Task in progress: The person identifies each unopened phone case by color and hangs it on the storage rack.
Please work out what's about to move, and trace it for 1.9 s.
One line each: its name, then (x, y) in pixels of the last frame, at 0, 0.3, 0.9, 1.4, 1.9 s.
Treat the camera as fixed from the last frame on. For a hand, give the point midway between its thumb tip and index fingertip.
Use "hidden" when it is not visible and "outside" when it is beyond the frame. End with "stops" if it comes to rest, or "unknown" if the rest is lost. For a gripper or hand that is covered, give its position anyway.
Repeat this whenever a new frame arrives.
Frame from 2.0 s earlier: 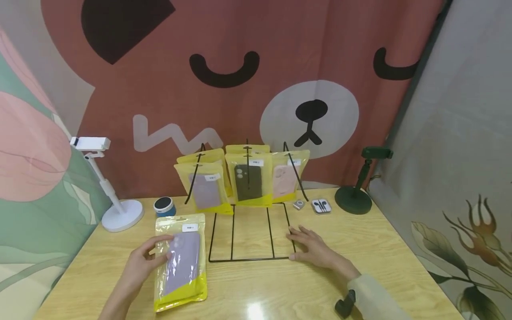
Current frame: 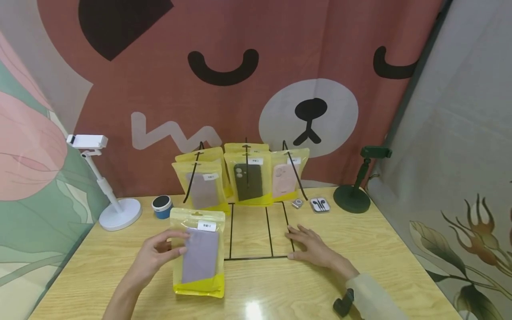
purple phone case in yellow packaging: (199, 253) (193, 249) (188, 246) (192, 239) (197, 213)
left hand: (188, 244) (180, 242) (174, 241) (179, 232) (186, 205)

